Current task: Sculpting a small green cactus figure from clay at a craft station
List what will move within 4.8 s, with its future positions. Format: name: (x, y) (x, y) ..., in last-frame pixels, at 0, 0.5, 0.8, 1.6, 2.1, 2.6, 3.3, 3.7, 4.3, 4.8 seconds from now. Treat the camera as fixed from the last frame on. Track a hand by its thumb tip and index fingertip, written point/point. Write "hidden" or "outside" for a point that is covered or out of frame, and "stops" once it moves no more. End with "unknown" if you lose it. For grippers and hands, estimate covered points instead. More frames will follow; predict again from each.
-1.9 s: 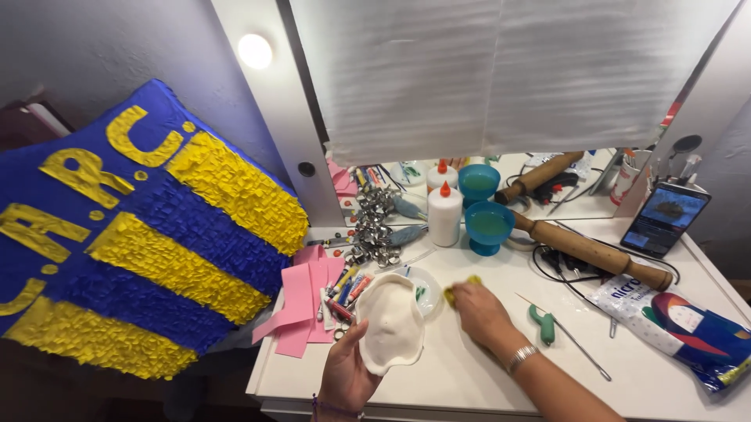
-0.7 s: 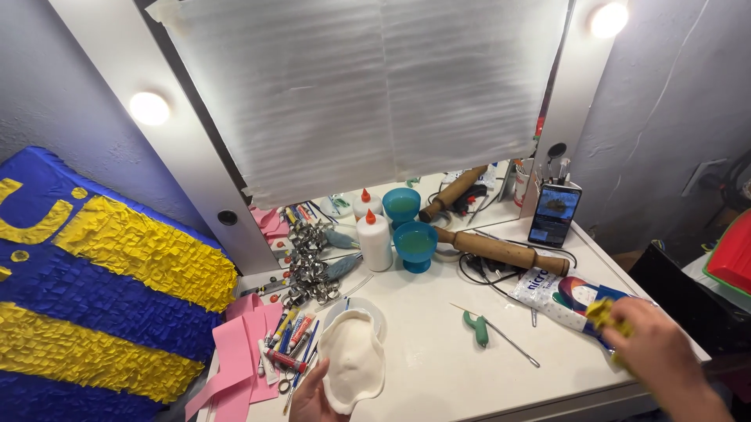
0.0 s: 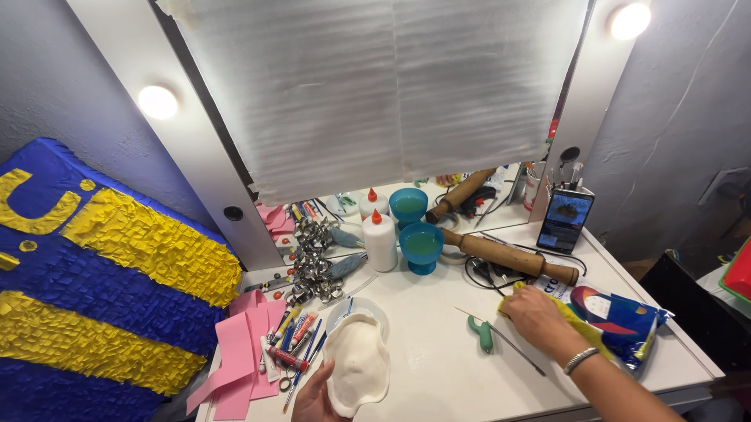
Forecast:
yellow cloth: (563, 314) (560, 304) (597, 323) (607, 336) stops
white clay dish with wavy rim: (358, 362) (346, 367) (355, 368) (418, 345) (422, 343) (422, 340) (411, 361) (390, 363) (417, 361) (417, 348)
left hand: (332, 360)/(347, 345) (326, 366)/(340, 348) (339, 363)/(356, 340) (406, 318)/(427, 315) (410, 335)/(390, 327) (401, 335)/(392, 332) (363, 339)/(426, 318) (369, 331)/(424, 309) (382, 325)/(441, 322) (398, 313)/(393, 316)
right hand: (507, 308)/(513, 321) (505, 304)/(516, 317) (600, 300)/(586, 298) (446, 342)/(444, 332) (448, 339)/(450, 330) (450, 335)/(450, 323) (444, 344)/(447, 318) outside/(407, 334) (446, 355)/(452, 331) (446, 344)/(448, 322)

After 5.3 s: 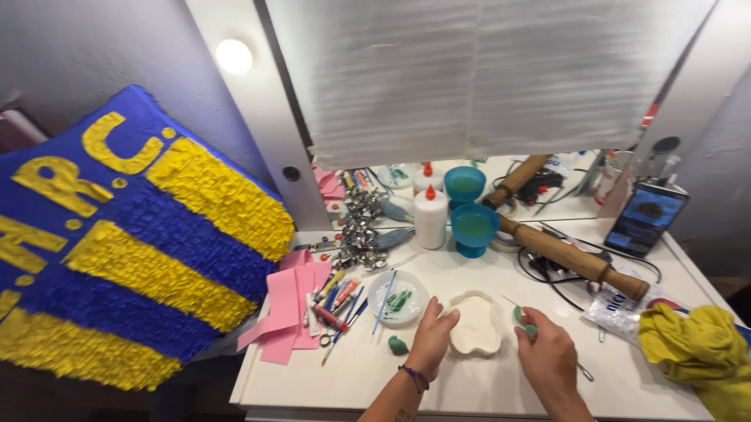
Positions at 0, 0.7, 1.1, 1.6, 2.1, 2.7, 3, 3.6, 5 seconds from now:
green clay cactus: (526, 324) (528, 319) (549, 302) (506, 314) (490, 320) (490, 330) (489, 332) (500, 328) (529, 336)
left hand: (455, 311)/(433, 299) (452, 315)/(440, 302) (448, 319)/(440, 304) (475, 322)/(480, 310) (490, 330)/(490, 310) (476, 331)/(499, 325) (483, 336)/(500, 334) (493, 343)/(494, 320) (409, 356)/(396, 333)
right hand: (519, 332)/(524, 311) (520, 324)/(536, 310) (546, 300)/(551, 289) (511, 318)/(503, 296) (505, 332)/(498, 301) (502, 344)/(503, 309) (499, 348)/(499, 314) (499, 347)/(503, 311) (532, 335)/(526, 315)

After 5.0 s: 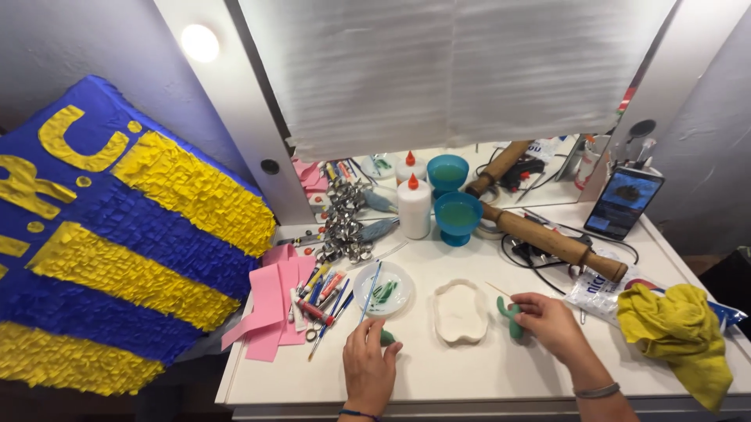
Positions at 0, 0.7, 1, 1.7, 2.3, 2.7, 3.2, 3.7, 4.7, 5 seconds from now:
green clay cactus: (513, 319) (518, 320) (518, 320) (518, 320) (518, 320) (518, 320) (524, 328) (532, 329) (542, 324) (547, 323)
green clay lump: (386, 338) (422, 353) (424, 355) (430, 362) (452, 378) (406, 347) (399, 347) hidden hidden hidden
left hand: (397, 344)/(384, 323) (422, 355)/(423, 334) (436, 370)/(444, 353) (425, 362)/(436, 352) (443, 368)/(468, 375) (408, 343)/(406, 330) (507, 334)/(534, 321) (520, 329)/(532, 330) (534, 328)/(542, 323) (539, 328)/(546, 323)
right hand: (515, 318)/(510, 299) (461, 371)/(457, 329) (442, 379)/(432, 359) (443, 382)/(435, 348) (458, 365)/(452, 358) (514, 352)/(516, 345) (523, 343)/(526, 344) (538, 337)/(538, 339) (557, 333)/(554, 339) (554, 333)/(554, 334)

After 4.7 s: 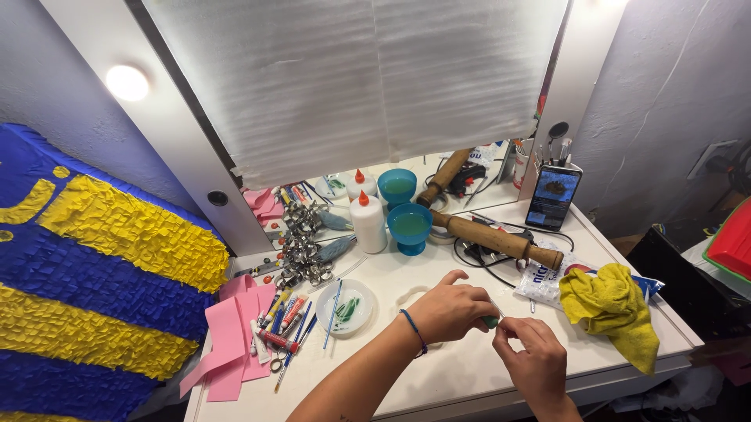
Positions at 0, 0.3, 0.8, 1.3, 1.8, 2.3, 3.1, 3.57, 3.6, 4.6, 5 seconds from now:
green clay cactus: (489, 320) (492, 318) (497, 323) (496, 323) (495, 321) (496, 324) (492, 322) (489, 328) (488, 328) (471, 327) (471, 327)
left hand: (485, 325)/(492, 319) (489, 324)/(495, 318) (499, 332)/(500, 323) (498, 336)/(502, 321) (499, 336)/(501, 319) (500, 338)/(502, 322) (496, 337)/(500, 320) (487, 338)/(503, 325) (487, 340)/(503, 325) (370, 336)/(371, 327) (372, 356)/(372, 344)
right hand: (504, 326)/(502, 332) (502, 327)/(503, 327) (509, 327)/(509, 331) (511, 326)/(512, 332) (505, 327)/(507, 324) (508, 328)/(507, 325) (507, 331)/(511, 324) (527, 328)/(514, 315) (526, 328)/(514, 315) (497, 320)/(496, 312) (390, 363)/(378, 341)

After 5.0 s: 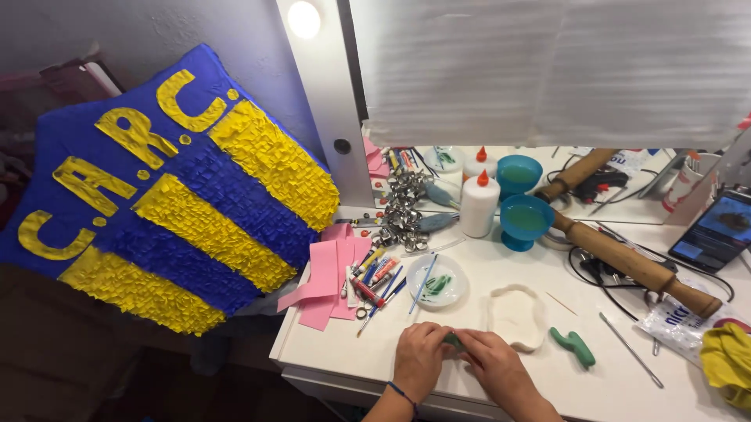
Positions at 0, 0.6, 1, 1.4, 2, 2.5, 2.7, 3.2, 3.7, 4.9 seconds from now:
green clay lump: (453, 340) (457, 340) (459, 344) (468, 337) (476, 360) (473, 351) (471, 348) (469, 358) (475, 355) (471, 342)
left hand: (447, 342)/(450, 330) (448, 346)/(449, 322) (456, 343)/(458, 324) (460, 344)/(459, 317) (468, 359)/(483, 351) (461, 347)/(467, 342) (455, 348)/(460, 335) (462, 357)/(449, 339) (463, 351)/(449, 332) (458, 342)/(460, 327)
right hand: (463, 354)/(456, 329) (466, 345)/(462, 328) (465, 354)/(463, 338) (472, 345)/(463, 325) (483, 358)/(459, 329) (470, 356)/(467, 341) (473, 355)/(474, 344) (467, 363)/(464, 347) (468, 367)/(466, 347) (469, 358)/(467, 325)

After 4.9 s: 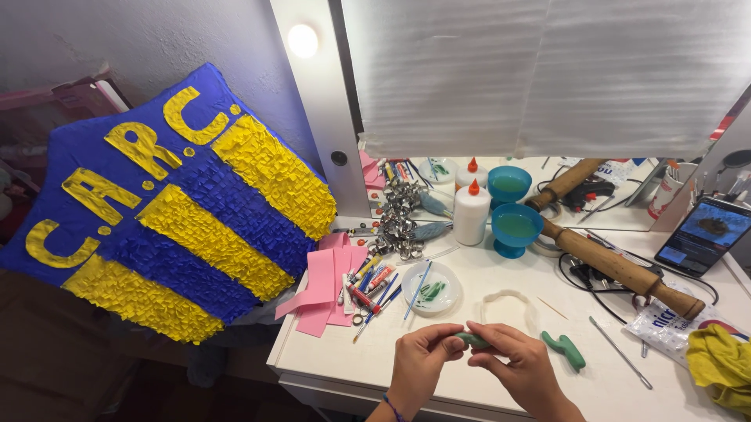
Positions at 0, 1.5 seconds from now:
green clay lump: (473, 340) (429, 336)
left hand: (461, 340)/(462, 327) (414, 338)/(426, 309)
right hand: (471, 357)/(469, 324) (501, 336)/(493, 309)

